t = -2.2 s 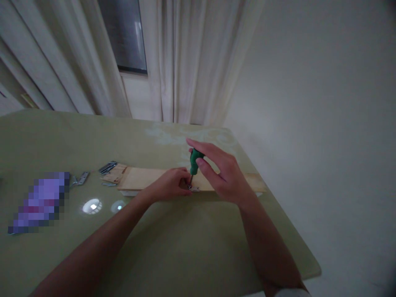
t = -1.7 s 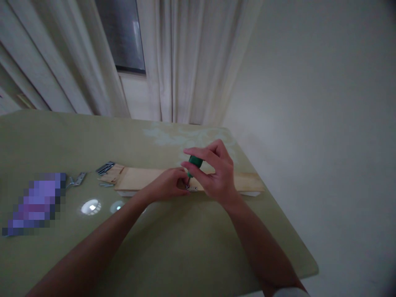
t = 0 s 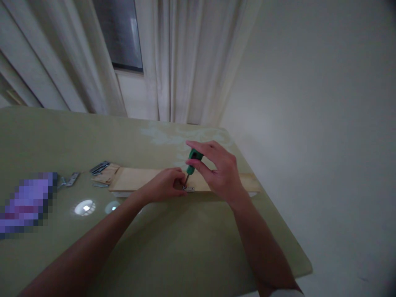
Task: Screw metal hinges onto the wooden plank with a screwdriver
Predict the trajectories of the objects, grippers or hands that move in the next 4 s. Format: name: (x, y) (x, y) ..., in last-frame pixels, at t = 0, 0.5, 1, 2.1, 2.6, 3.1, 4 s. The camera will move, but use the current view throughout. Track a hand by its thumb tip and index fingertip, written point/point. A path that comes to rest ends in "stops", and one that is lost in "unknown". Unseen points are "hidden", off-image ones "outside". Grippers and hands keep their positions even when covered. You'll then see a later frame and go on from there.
green-handled screwdriver: (191, 167) (190, 168) (187, 170) (190, 171) (193, 168) (192, 169) (187, 176)
right hand: (190, 161)/(183, 143) (185, 164)/(182, 148) (185, 167)/(174, 146) (190, 167)/(180, 150) (185, 163)/(199, 155) (192, 172)/(189, 161) (192, 171)/(186, 171)

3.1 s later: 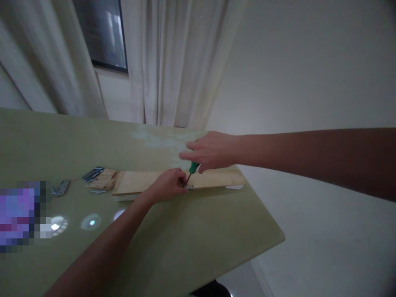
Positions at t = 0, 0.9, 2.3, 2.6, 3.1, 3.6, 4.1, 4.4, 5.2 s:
green-handled screwdriver: (194, 167) (190, 174) (194, 172) (193, 172) (191, 173) (192, 172) (193, 172) (190, 177) (193, 170)
right hand: (195, 170)/(190, 161) (194, 169)/(188, 169) (177, 149)/(193, 159) unknown

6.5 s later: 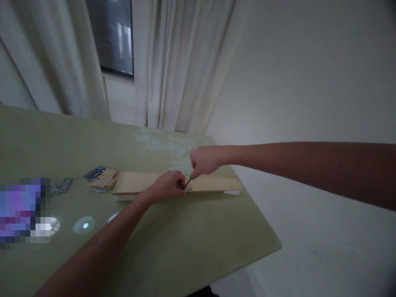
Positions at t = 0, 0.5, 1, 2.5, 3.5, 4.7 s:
green-handled screwdriver: (192, 176) (193, 176) (193, 176) (194, 172) (192, 176) (196, 163)
left hand: (182, 193)/(180, 191) (182, 194)/(180, 190) (183, 194)/(180, 191) (183, 193)/(180, 190) (184, 193)/(179, 191) (88, 178)/(91, 175)
right hand: (194, 176)/(200, 173) (193, 176)/(200, 173) (195, 178)/(203, 173) (188, 166)/(196, 164) (187, 175)/(191, 165) (198, 155)/(204, 158)

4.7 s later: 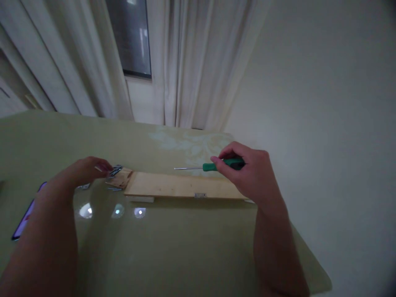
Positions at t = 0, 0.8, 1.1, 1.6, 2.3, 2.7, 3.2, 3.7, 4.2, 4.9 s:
green-handled screwdriver: (209, 167) (236, 163) (236, 164) (240, 163) (252, 169) (239, 169) (224, 171) (221, 171) (218, 177) (213, 183)
small metal screw: (99, 169) (184, 161) (184, 163) (184, 159) (202, 176) (211, 187) (207, 189) stops
left hand: (108, 174)/(110, 172) (182, 163)/(181, 160) (188, 166)/(188, 167) (189, 161)/(190, 161) (202, 176)/(202, 176) (213, 189)/(211, 188) (210, 193)/(208, 193) (206, 195)/(204, 195) stops
right hand: (212, 157)/(220, 161) (243, 152)/(251, 159) (244, 153)/(252, 161) (250, 152)/(256, 159) (257, 152)/(267, 159) (229, 155)/(238, 150) (213, 160)/(217, 154) (215, 167)/(209, 152) (210, 169)/(207, 153) (218, 177)/(201, 163)

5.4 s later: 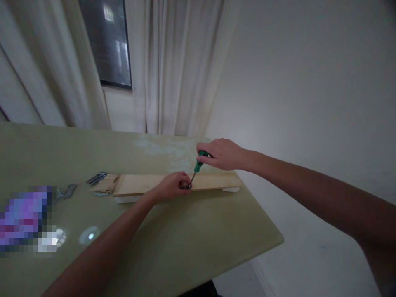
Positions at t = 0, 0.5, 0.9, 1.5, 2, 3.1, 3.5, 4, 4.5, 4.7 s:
left hand: (188, 192)/(188, 189) (188, 192)/(189, 188) (190, 186)/(189, 188) (194, 179)/(194, 183) (195, 181)/(196, 184) (188, 191)/(188, 190) (195, 182)/(194, 185) stops
right hand: (197, 157)/(200, 155) (190, 168)/(197, 161) (187, 165)/(193, 159) (195, 172)/(190, 164) (193, 168)/(197, 163) (196, 171)/(191, 162) (200, 170)/(194, 166) (201, 169)/(197, 166) (195, 167)/(198, 166) (196, 168)/(197, 163)

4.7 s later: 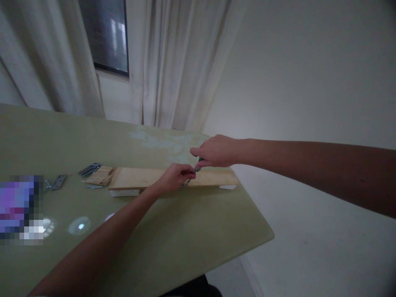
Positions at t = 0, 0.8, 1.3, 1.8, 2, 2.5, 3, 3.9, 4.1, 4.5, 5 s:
left hand: (194, 176)/(194, 179) (195, 176)/(193, 179) (195, 177)/(193, 180) (196, 178)/(194, 180) (195, 177)/(195, 181) (184, 190)/(190, 181) stops
right hand: (197, 164)/(198, 159) (194, 162)/(200, 157) (196, 165)/(196, 159) (194, 156)/(204, 158) (196, 167)/(199, 161) (198, 170)/(195, 163) (194, 162)/(201, 159) (202, 173)/(210, 168) (201, 167)/(201, 167) (202, 171)/(202, 170) (200, 170)/(204, 168)

